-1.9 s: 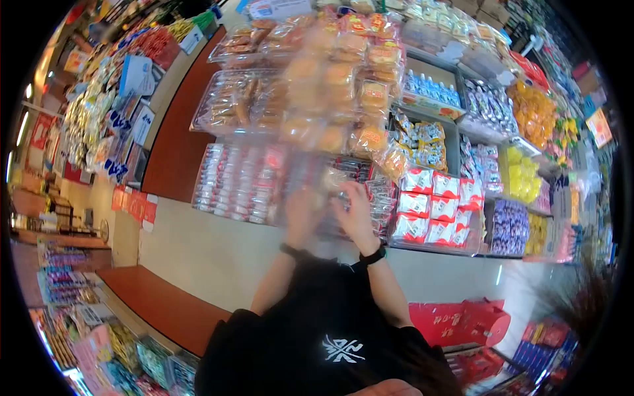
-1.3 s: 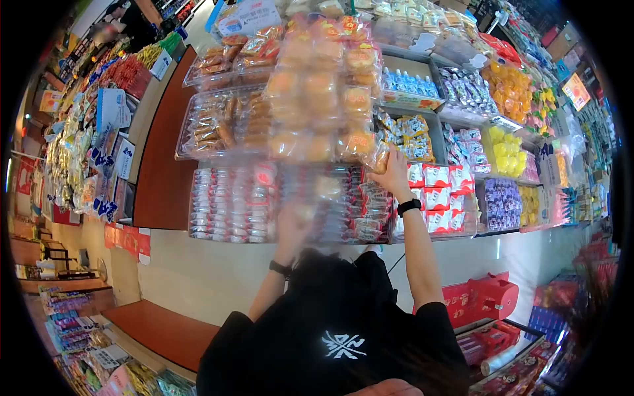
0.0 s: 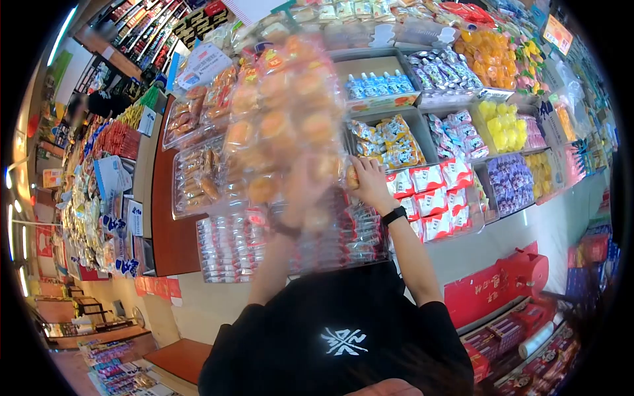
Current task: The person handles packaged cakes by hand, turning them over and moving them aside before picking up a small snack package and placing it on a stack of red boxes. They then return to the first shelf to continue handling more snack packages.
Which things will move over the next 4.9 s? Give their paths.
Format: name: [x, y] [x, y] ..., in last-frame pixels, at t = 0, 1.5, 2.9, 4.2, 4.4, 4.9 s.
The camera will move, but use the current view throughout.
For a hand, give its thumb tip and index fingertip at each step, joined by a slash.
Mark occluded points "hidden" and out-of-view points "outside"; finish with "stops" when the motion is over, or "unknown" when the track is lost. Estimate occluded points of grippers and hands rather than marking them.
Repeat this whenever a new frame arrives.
clear-wrapped round cake: [352, 176] [384, 164] [327, 164] [313, 161] [314, 158] [310, 157]
left hand: [328, 176]/[310, 147] [332, 187]/[321, 182] [307, 176]/[317, 171] [293, 165]/[316, 155] [300, 169]/[319, 161] [308, 183]/[301, 180]
right hand: [349, 188]/[353, 155] [376, 177]/[384, 142] [328, 163]/[331, 155] [318, 150]/[346, 135] [317, 157]/[344, 131] [312, 155]/[334, 124]

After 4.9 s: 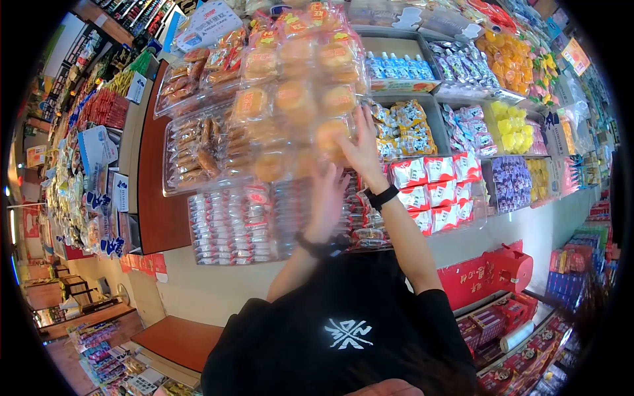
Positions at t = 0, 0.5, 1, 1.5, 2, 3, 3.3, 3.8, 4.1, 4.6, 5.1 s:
clear-wrapped round cake: hidden hidden hidden hidden [323, 198] [323, 198] [323, 198] [323, 198] [324, 197] [306, 184] [315, 174]
left hand: [329, 165]/[315, 159] [327, 165]/[318, 157] [300, 161]/[319, 154] [324, 156]/[331, 149] [273, 185]/[283, 184] [271, 174]/[291, 181] [275, 168]/[295, 175] [322, 218]/[321, 198] [319, 213]/[324, 194] [298, 195]/[301, 184] [322, 190]/[322, 174]
right hand: [335, 133]/[361, 103] [345, 141]/[370, 114] [337, 157]/[344, 132] [346, 149]/[360, 132] [345, 149]/[359, 132] [343, 148]/[358, 133] [343, 148]/[358, 132] [343, 148]/[358, 132] [345, 147]/[361, 130] [344, 151]/[346, 139] [344, 151]/[348, 138]

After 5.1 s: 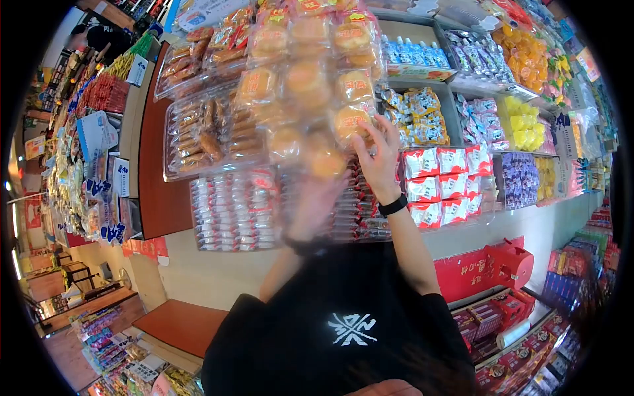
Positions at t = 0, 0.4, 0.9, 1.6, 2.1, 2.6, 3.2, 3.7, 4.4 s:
clear-wrapped round cake: [352, 124] [348, 124] [349, 123] [349, 126] [345, 124] [318, 133] [317, 138] stops
clear-wrapped round cake: [327, 161] [335, 165] [322, 146] hidden hidden [362, 128] [363, 128] [364, 130] [356, 129]
left hand: [333, 178]/[333, 161] [347, 180]/[341, 162] [327, 157]/[327, 152] [326, 167]/[336, 172] [325, 141]/[344, 145] [308, 148]/[320, 160] [307, 156]/[322, 156] [309, 164]/[325, 165] [322, 153]/[333, 155]
right hand: [358, 138]/[364, 124] [356, 138]/[362, 125] [358, 139]/[363, 125] [348, 146]/[359, 126] [342, 145]/[370, 110] [366, 143]/[380, 109] [367, 141]/[377, 111] [354, 158]/[378, 120] [362, 149]/[375, 118]

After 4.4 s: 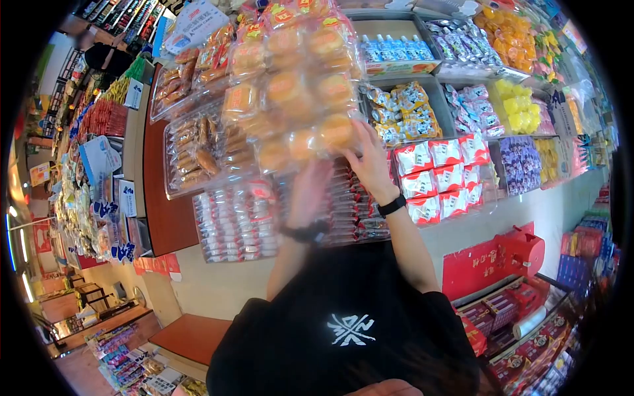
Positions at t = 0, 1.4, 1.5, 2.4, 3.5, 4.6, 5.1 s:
clear-wrapped round cake: [337, 132] [334, 137] [333, 137] [326, 134] [324, 135] [324, 130] [336, 207]
left hand: [310, 159]/[322, 160] [315, 162]/[329, 162] [313, 158]/[327, 160] [309, 173]/[324, 177] [280, 175]/[291, 178] [316, 153]/[326, 150] [314, 156]/[326, 162]
right hand: [348, 151]/[356, 119] [341, 156]/[361, 122] [341, 154]/[359, 122] [336, 153]/[332, 137] [332, 157]/[333, 145] [345, 171]/[351, 145] [368, 209]/[378, 185]

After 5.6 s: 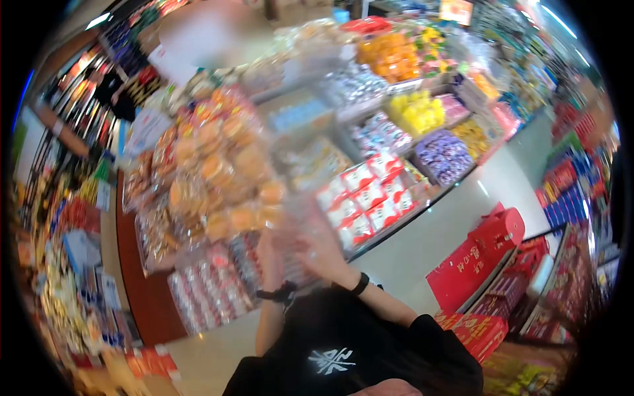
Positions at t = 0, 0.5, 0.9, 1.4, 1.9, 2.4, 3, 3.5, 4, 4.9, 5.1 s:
clear-wrapped round cake: [268, 215] [268, 215] [268, 215] [268, 215] [268, 215] [258, 249] [260, 233] [261, 232] [255, 239] [241, 246] [241, 228]
clear-wrapped round cake: hidden [254, 242] [254, 242] [254, 242] [254, 242] [254, 242] [256, 241] [244, 271] [251, 272] [256, 260] [257, 239]
left hand: [268, 232]/[279, 235] [266, 275]/[273, 275] [233, 307]/[238, 304] [225, 305]/[222, 297] [207, 285]/[202, 273] [244, 280]/[242, 267] [254, 246]/[249, 242] [237, 276]/[233, 268] [245, 278]/[242, 274] [250, 255]/[249, 249] [251, 233]/[254, 226]
right hand: [299, 254]/[298, 236] [304, 269]/[299, 252] [293, 290]/[287, 276] [230, 310]/[226, 296] [217, 283]/[217, 268] [275, 261]/[282, 238] [273, 248]/[283, 218] [272, 247]/[283, 214] [268, 247]/[282, 220] [269, 257]/[276, 236] [271, 237]/[277, 213]

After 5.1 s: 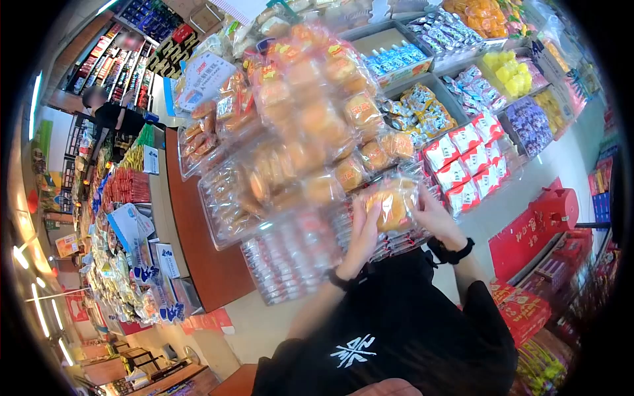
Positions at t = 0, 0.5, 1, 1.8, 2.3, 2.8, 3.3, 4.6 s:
clear-wrapped round cake: [390, 207] [375, 114] [359, 113] [349, 104] [346, 108] [347, 103] [346, 98] [334, 92]
clear-wrapped round cake: [384, 211] [369, 112] [352, 107] [341, 91] [330, 96] [326, 96] [323, 94] [304, 126]
left hand: [378, 204]/[376, 193] [368, 107]/[360, 104] [379, 125]/[340, 83] [360, 109]/[339, 85] [356, 119]/[338, 80] [355, 113]/[342, 80] [357, 113]/[340, 77] [398, 193]/[388, 178]
right hand: [403, 210]/[403, 178] [387, 115]/[377, 110] [356, 81]/[346, 88] [374, 97]/[381, 86] [370, 79]/[371, 80] [367, 110]/[380, 91] [393, 101]/[396, 91] [403, 154]/[402, 128]

